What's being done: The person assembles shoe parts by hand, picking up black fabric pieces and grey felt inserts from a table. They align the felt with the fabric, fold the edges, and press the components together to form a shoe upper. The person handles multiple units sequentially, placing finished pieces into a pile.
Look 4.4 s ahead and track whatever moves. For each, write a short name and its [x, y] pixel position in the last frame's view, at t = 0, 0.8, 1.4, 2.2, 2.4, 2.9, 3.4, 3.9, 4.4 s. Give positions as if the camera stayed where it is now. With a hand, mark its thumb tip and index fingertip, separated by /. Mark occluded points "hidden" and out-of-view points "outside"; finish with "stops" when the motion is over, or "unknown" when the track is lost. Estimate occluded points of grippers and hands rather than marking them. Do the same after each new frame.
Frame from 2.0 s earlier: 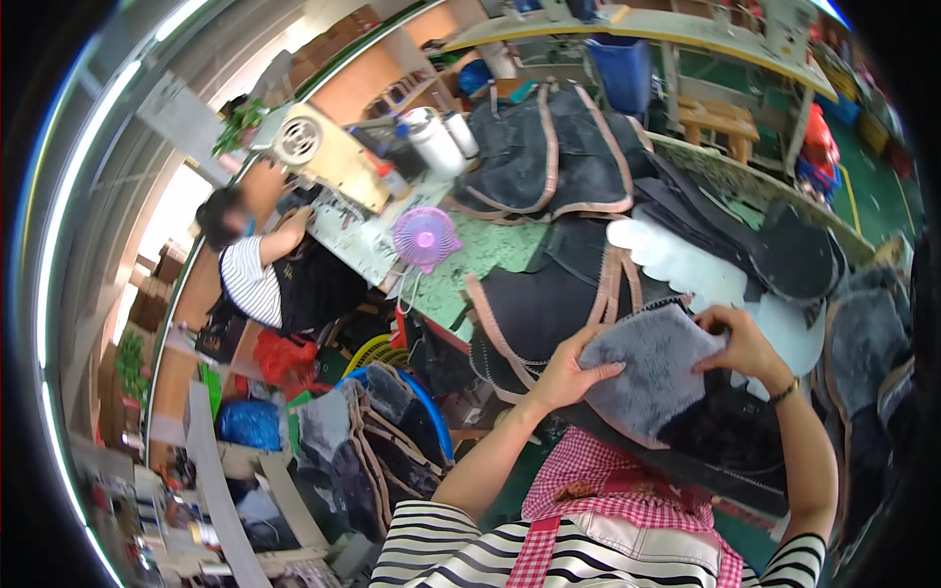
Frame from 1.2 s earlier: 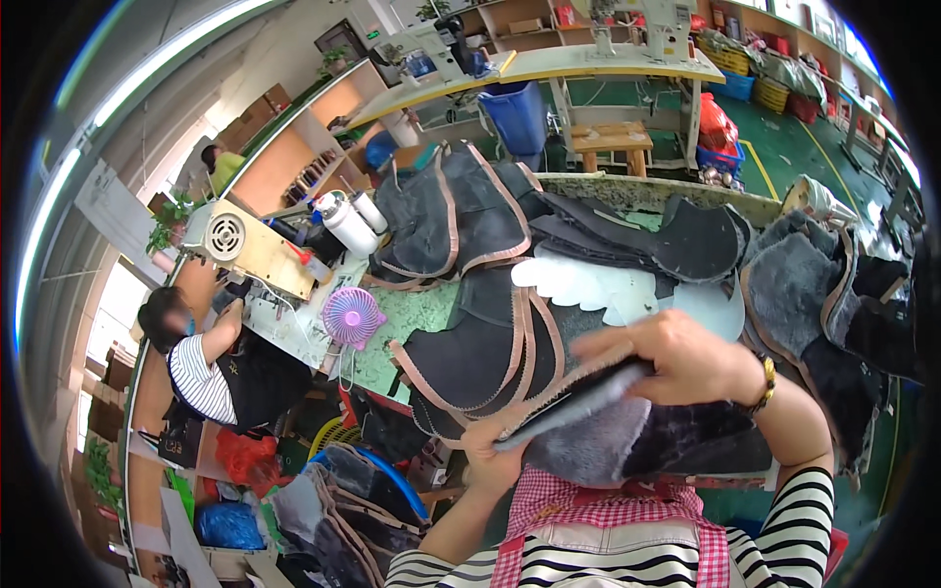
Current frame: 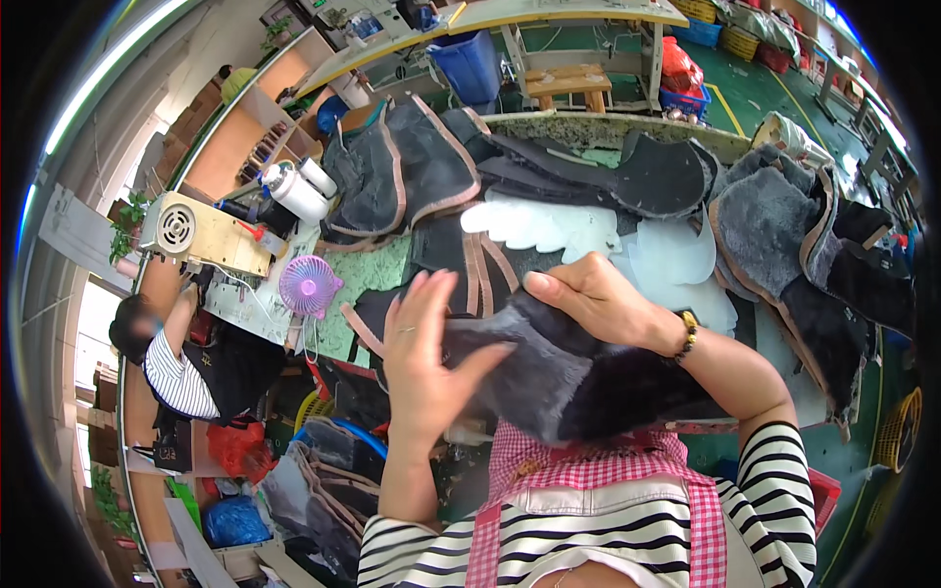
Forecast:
black shoe upper with grey fur lining: [566, 375] [589, 248] [624, 305] [621, 358] [623, 374] [618, 390] [638, 384] [626, 355] [650, 374]
left hand: [502, 329]/[467, 289] [565, 331]/[537, 299] [572, 315]/[548, 292] [594, 345]/[590, 330] [606, 362]/[602, 346] [575, 367]/[569, 349] [602, 378]/[599, 362] [618, 325]/[612, 309] [635, 356]/[639, 318]
right hand: [524, 283]/[562, 306] [563, 270]/[544, 238] [679, 311]/[662, 285] [679, 342]/[672, 331] [670, 335]/[685, 315] [656, 345]/[634, 280] [654, 340]/[650, 319] [661, 322]/[677, 239] [672, 323]/[678, 300]

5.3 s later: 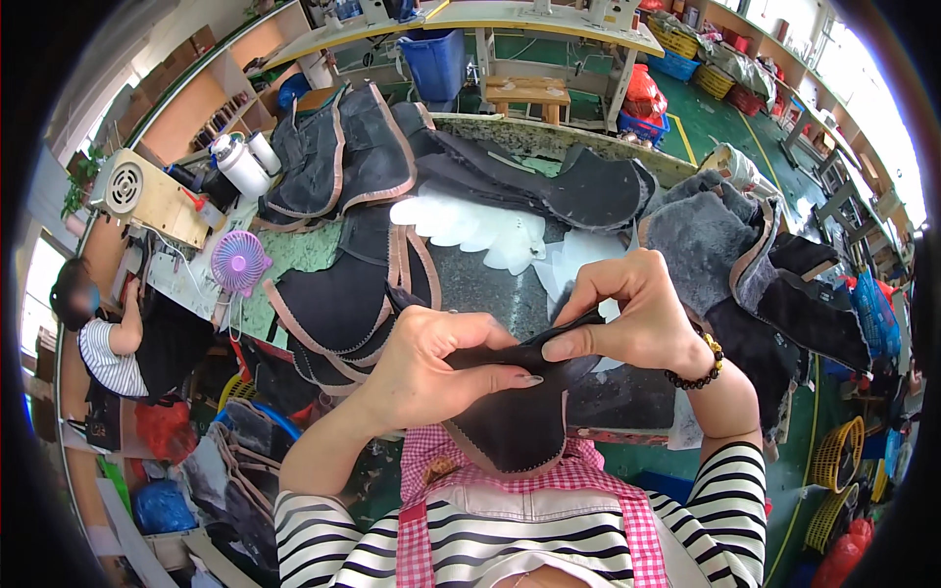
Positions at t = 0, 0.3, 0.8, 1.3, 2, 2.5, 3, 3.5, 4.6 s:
black shoe upper with grey fur lining: [515, 404] [521, 392] [538, 408] [556, 402] [530, 384] [544, 380] [470, 275] [480, 320] [469, 337]
left hand: [526, 383]/[516, 362] [504, 368]/[503, 338] [520, 390]/[537, 345] [519, 415]/[538, 380] [519, 389]/[517, 339] [499, 415]/[511, 365] [453, 314]/[474, 285] [456, 339]/[465, 302] [449, 336]/[441, 345]
right hand: [550, 353]/[563, 330] [573, 364]/[588, 304] [584, 371]/[604, 341] [605, 405]/[608, 383] [563, 371]/[573, 264] [578, 412]/[583, 421] [565, 316]/[583, 327] [522, 368]/[517, 277] [499, 284]/[510, 277]

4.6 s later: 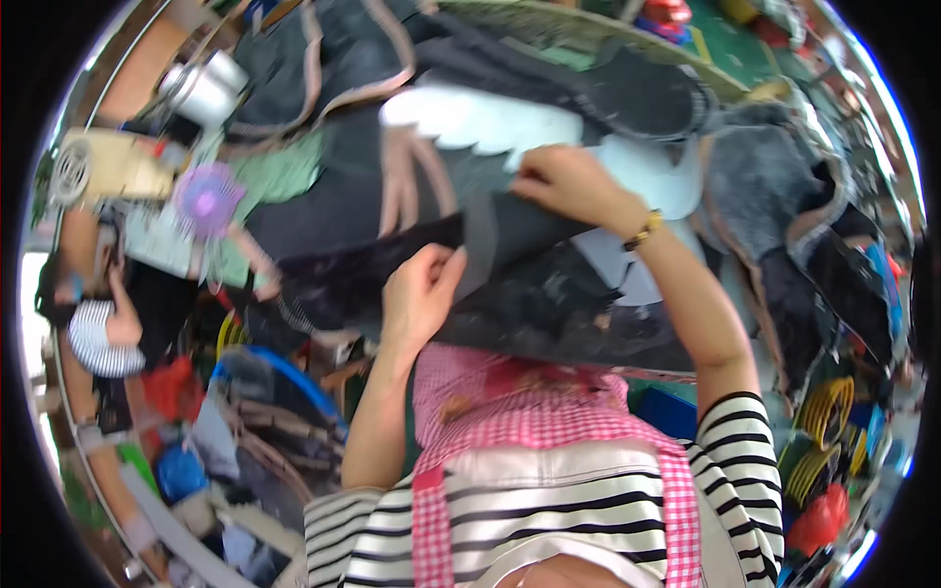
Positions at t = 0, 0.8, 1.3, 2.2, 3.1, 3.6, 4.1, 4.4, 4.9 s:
black shoe upper with grey fur lining: [485, 257] [475, 221] [457, 226] [494, 264] [494, 264] [494, 264] [467, 243] [459, 232] [463, 205]
stack of dark lining pieces: [566, 81] [566, 81] [566, 81] [578, 55] [389, 69] stops
cream plastic glue pot: [775, 97] [775, 97] [763, 84] [778, 17] [577, 59] stops
cone-shaped glue pot lid: hidden hidden hidden hidden [606, 48] [682, 45] [649, 85] [634, 90] [634, 90]
black glue brush: hidden hidden hidden hidden hidden [599, 74] [599, 74] [597, 68] [627, 72]
left hand: [462, 259]/[451, 270] [449, 220]/[445, 242] [435, 224]/[443, 215] [548, 32]/[564, 19] [595, 139]/[558, 86] [563, 159]/[531, 89] [506, 269]/[503, 250] [454, 195]/[479, 203] [438, 172]/[468, 179]
right hand: [518, 192]/[530, 183] [821, 129]/[826, 111] [788, 79]/[784, 90] unknown

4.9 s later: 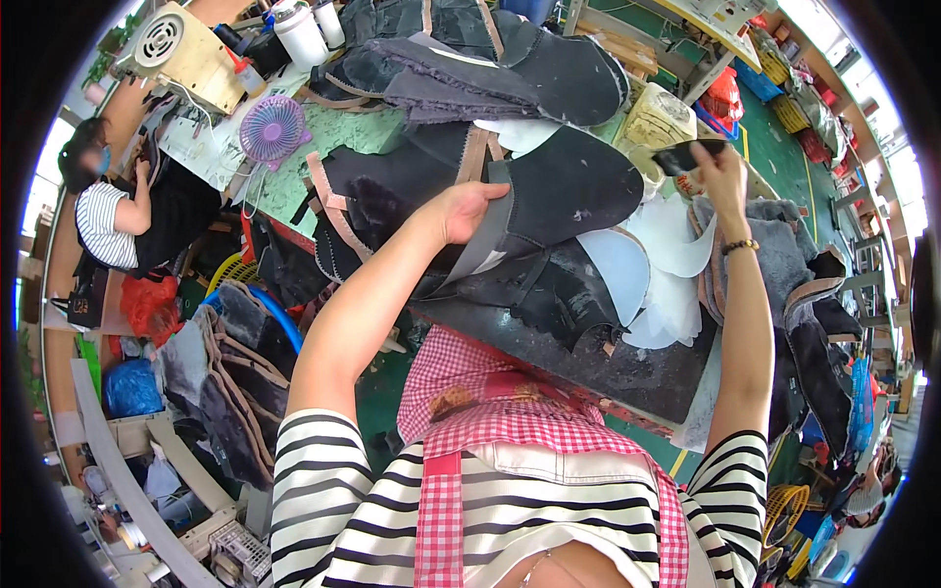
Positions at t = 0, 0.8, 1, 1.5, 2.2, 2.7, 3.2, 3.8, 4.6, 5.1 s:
black shoe upper with grey fur lining: [515, 220] [506, 229] [507, 236] [504, 224] [479, 233] [490, 230] [494, 236] [524, 260] [549, 249] [586, 294]
black glue brush: [687, 156] [544, 143] [541, 154] [507, 271] [526, 238] [412, 253] [501, 231] [659, 142] [689, 126] [689, 126]
left hand: [505, 184]/[527, 200] [500, 173]/[540, 190] [500, 173]/[540, 190] [504, 168]/[538, 185] [448, 240]/[463, 224] [469, 219]/[479, 223] [471, 221]/[482, 226] [448, 268]/[467, 249] [456, 261]/[471, 240] [453, 275]/[462, 259]
right hand: [695, 144]/[700, 147] [552, 123]/[551, 134] [548, 130]/[550, 144] [517, 255]/[515, 256] [533, 220]/[530, 220] [454, 270]/[445, 249] [531, 233]/[530, 218] [655, 147]/[674, 129] [608, 282]/[593, 262] [657, 345]/[644, 311]

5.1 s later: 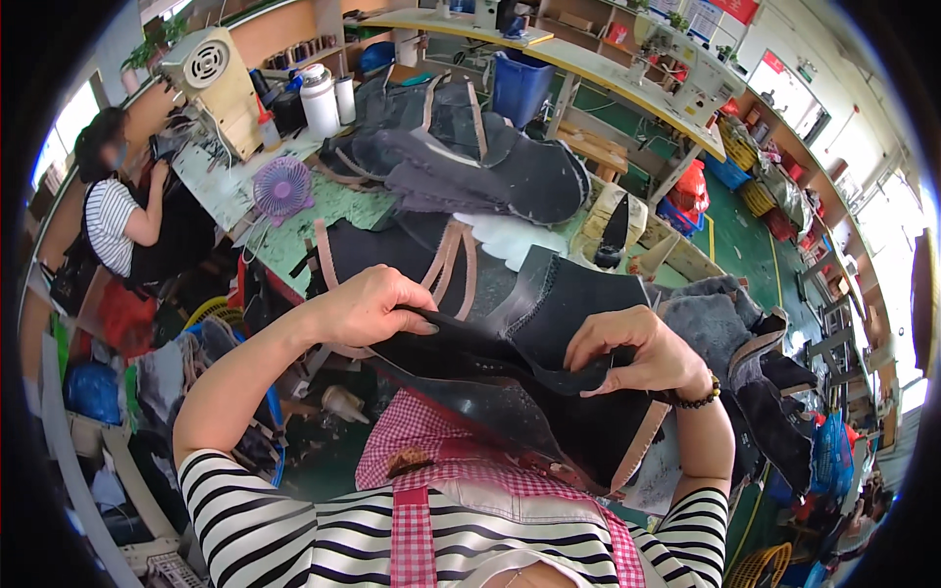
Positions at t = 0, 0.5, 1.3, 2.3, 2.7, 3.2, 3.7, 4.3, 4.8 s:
black shoe upper with grey fur lining: [529, 353] [561, 379] [570, 353] [592, 356] [604, 357] [595, 379] [601, 379] [604, 383] [588, 409]
left hand: [424, 333]/[432, 322] [475, 378]/[468, 354] [481, 355]/[490, 333] [532, 315]/[534, 301] [523, 332]/[535, 307] [510, 328]/[536, 306] [517, 341]/[549, 303] [515, 351]/[549, 312] [520, 352]/[530, 330]
right hand: [589, 392]/[577, 365] [578, 334]/[575, 319] [578, 299]/[587, 282] [590, 309]/[610, 281] [602, 301]/[606, 235] [590, 306]/[591, 248] [590, 297]/[597, 274] [585, 304]/[596, 278] [575, 339]/[568, 274]

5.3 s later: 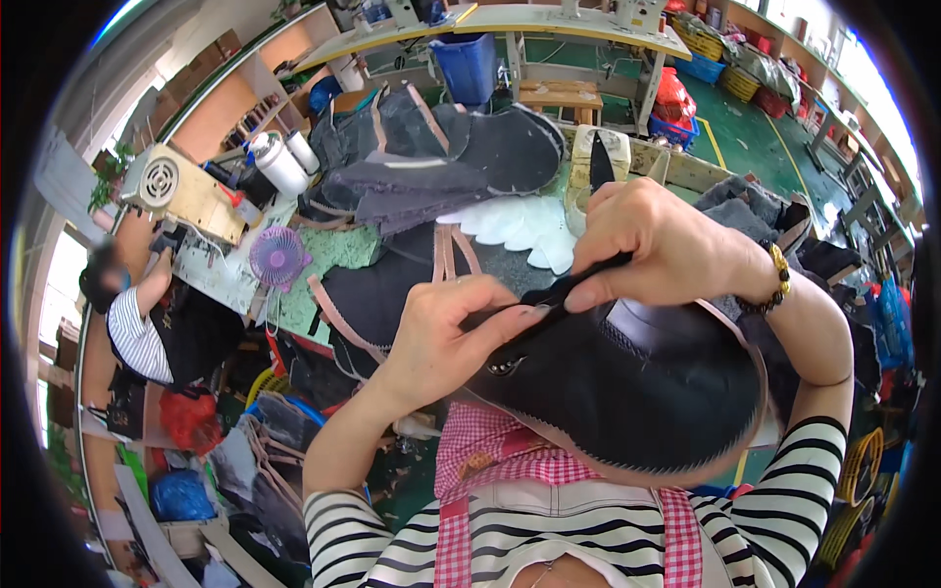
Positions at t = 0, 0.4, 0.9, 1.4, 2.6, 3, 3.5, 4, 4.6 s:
black shoe upper with grey fur lining: [603, 375] [546, 289] [458, 231] [537, 301] [535, 355] [552, 365] [547, 358] [566, 357] [568, 369]
left hand: [534, 325]/[522, 316] [444, 251]/[408, 214] [461, 252]/[440, 203] [597, 358]/[602, 334] [477, 322]/[471, 309] [512, 337]/[494, 338] [510, 298]/[498, 282] [528, 302]/[518, 276] [533, 323]/[536, 298]
right hand: [583, 312]/[587, 281] [598, 289]/[607, 261] [506, 270]/[496, 245] [663, 271]/[640, 248] [541, 314]/[542, 294] [560, 316]/[553, 293] [570, 327]/[575, 318] [597, 332]/[645, 328] [588, 321]/[570, 306]

